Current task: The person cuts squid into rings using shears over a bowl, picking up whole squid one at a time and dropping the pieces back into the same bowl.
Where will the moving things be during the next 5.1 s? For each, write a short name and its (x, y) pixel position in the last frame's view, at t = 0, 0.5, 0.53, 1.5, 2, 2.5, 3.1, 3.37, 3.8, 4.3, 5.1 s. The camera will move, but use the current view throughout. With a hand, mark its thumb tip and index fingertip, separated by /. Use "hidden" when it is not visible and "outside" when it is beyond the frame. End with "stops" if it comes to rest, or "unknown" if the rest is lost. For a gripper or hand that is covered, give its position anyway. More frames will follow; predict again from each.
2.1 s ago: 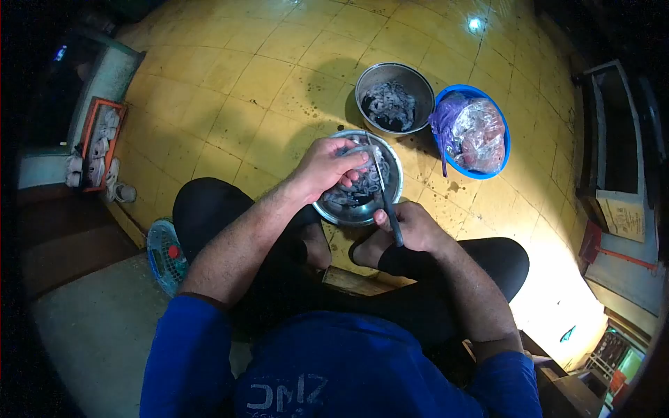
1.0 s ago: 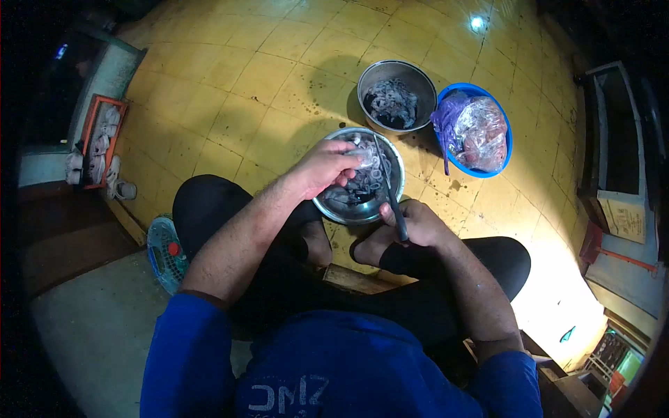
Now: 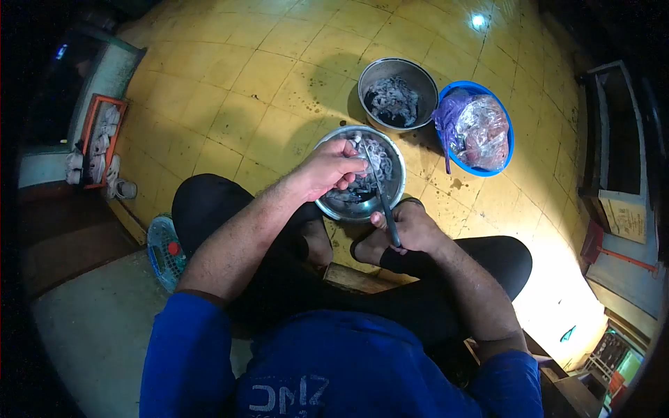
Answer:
grey squid tube: (361, 164) (365, 164) (365, 161) (360, 160) (363, 174) (365, 174) (360, 148) (360, 146) (360, 150) (366, 165) (363, 146)
left hand: (366, 161)/(358, 157) (366, 161)/(362, 158) (365, 159)/(361, 156) (363, 156)/(357, 151) (369, 175)/(366, 172) (369, 177)/(365, 172) (361, 146)/(359, 138) (360, 145)/(354, 137) (360, 148)/(351, 141) (365, 163)/(358, 159) (359, 145)/(358, 139)
right hand: (372, 213)/(399, 239) (376, 204)/(400, 234) (377, 203)/(399, 233) (372, 215)/(394, 233) (370, 217)/(395, 233) (372, 224)/(389, 233) (375, 215)/(385, 221) (376, 211)/(385, 224) (372, 214)/(393, 232) (369, 219)/(392, 236) (376, 209)/(389, 227)

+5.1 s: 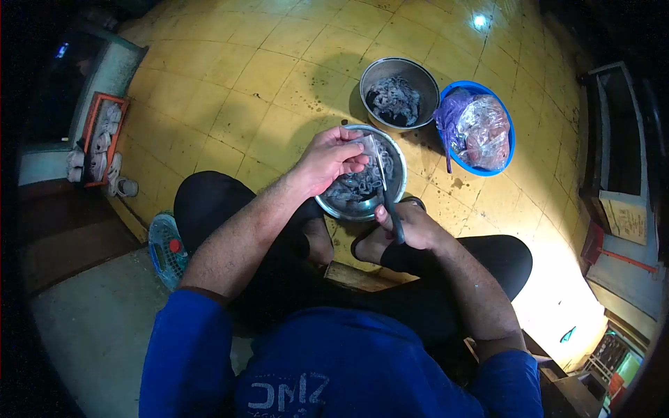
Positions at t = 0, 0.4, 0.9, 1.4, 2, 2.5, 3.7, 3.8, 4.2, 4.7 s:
black-handled shears: (386, 192) (383, 194) (382, 195) (383, 196) (383, 193) (382, 197) (407, 181) stops
grey squid tube: (365, 144) (367, 148) (362, 158) (367, 179) (370, 153) (365, 159) hidden hidden hidden hidden
left hand: (361, 143)/(360, 137) (364, 146)/(359, 141) (363, 155)/(359, 154) (369, 172)/(365, 172) (365, 149)/(362, 144) (365, 153)/(359, 150) (340, 172)/(351, 168) (339, 185)/(347, 180) (348, 202)/(351, 194) (359, 189)/(357, 183)
right hand: (377, 207)/(390, 226) (371, 211)/(391, 228) (371, 213)/(395, 228) (373, 214)/(396, 237) (376, 206)/(389, 228) (371, 214)/(395, 233) (397, 200)/(424, 209) (396, 204)/(424, 211) (397, 206)/(422, 207) (401, 201)/(423, 206)

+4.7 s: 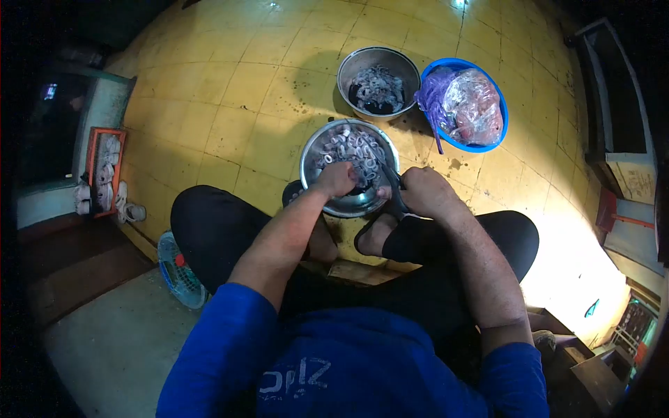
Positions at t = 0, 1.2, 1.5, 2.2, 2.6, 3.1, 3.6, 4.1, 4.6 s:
black-handled shears: (389, 171) (373, 173) (373, 173) (369, 197) (366, 191) (365, 193) (367, 196) (371, 187) (366, 193)
grey squid tube: (354, 177) (338, 131) (341, 130) (346, 173) (332, 147) (338, 152) (341, 161) (340, 158) (343, 153)
left hand: (351, 183)/(349, 178) (346, 129)/(338, 119) (345, 127)/(338, 122) (350, 169)/(345, 164) (334, 143)/(329, 137) (342, 149)/(332, 145) (344, 159)/(336, 155) (344, 154)/(344, 153) (341, 150)/(333, 144)
right hand: (385, 188)/(412, 190) (361, 191)/(377, 206) (359, 193)/(383, 211) (354, 219)/(377, 238) (358, 205)/(376, 232) (353, 212)/(379, 233) (354, 217)/(382, 233) (359, 206)/(386, 228) (356, 209)/(381, 231)

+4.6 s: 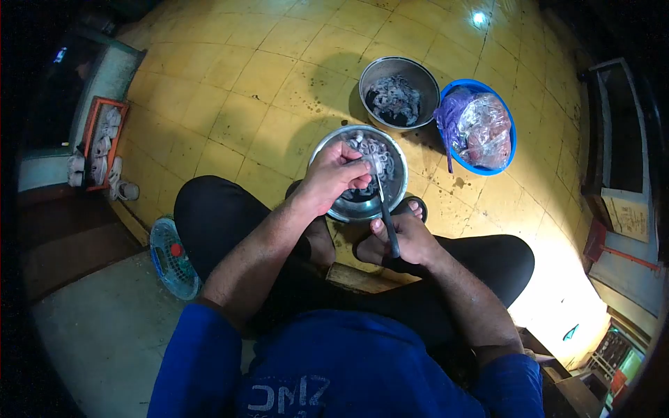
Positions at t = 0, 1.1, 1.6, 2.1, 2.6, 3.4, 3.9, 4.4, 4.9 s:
black-handled shears: (383, 205) (386, 202) (390, 200) (384, 205) (383, 208) (387, 207) (395, 195) (386, 202) (385, 205)
grey squid tube: (366, 163) (366, 171) (362, 162) (367, 163) (367, 173) (368, 171) (371, 167) (371, 165) (368, 181)
left hand: (366, 160)/(357, 153) (369, 168)/(364, 165) (363, 158)/(361, 154) (366, 163)/(359, 157) (363, 173)/(360, 172) (364, 167)/(360, 163) (367, 163)/(362, 159) (369, 159)/(362, 157) (369, 172)/(362, 168)

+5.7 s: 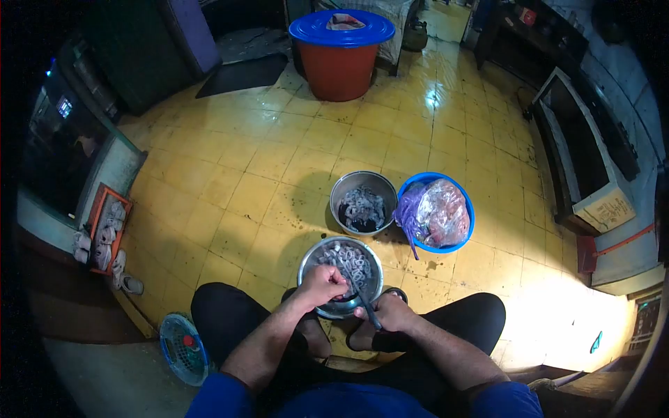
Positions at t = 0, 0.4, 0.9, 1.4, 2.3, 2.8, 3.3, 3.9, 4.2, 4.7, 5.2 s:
black-handled shears: (364, 299) (382, 272) (383, 276) (378, 278) (362, 294) (362, 289) (361, 293) stops
grey squid tube: hidden hidden hidden hidden (332, 258) (337, 262) (336, 263) (340, 276) (335, 261) (337, 264) (343, 275)
left hand: (347, 284)/(343, 282) (335, 268)/(342, 254) (337, 272)/(338, 261) (336, 297)/(335, 292) (334, 259)/(332, 248) (340, 258)/(335, 252) (337, 256)/(332, 254) (341, 270)/(337, 267) (334, 258)/(328, 255) (338, 260)/(331, 256) (345, 273)/(339, 270)
right hand: (355, 309)/(377, 318) (372, 290)/(393, 297) (376, 292)/(399, 298) (372, 296)/(396, 298) (355, 306)/(369, 317) (353, 302)/(367, 317) (353, 308)/(372, 322) stops

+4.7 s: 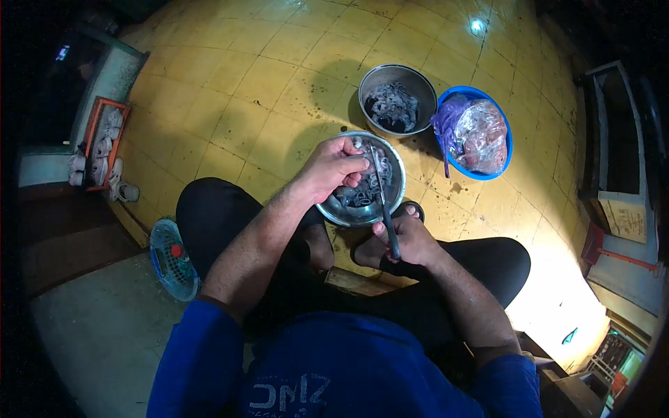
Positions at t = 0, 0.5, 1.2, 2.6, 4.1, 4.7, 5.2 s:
grey squid tube: (365, 163) (369, 178) (365, 153) (366, 154) (366, 154) (368, 161) (373, 182)
left hand: (367, 159)/(358, 152) (373, 176)/(366, 171) (365, 151)/(355, 144) (363, 151)/(359, 148) (364, 152)/(364, 148) (369, 160)/(361, 156) (374, 178)/(369, 176)

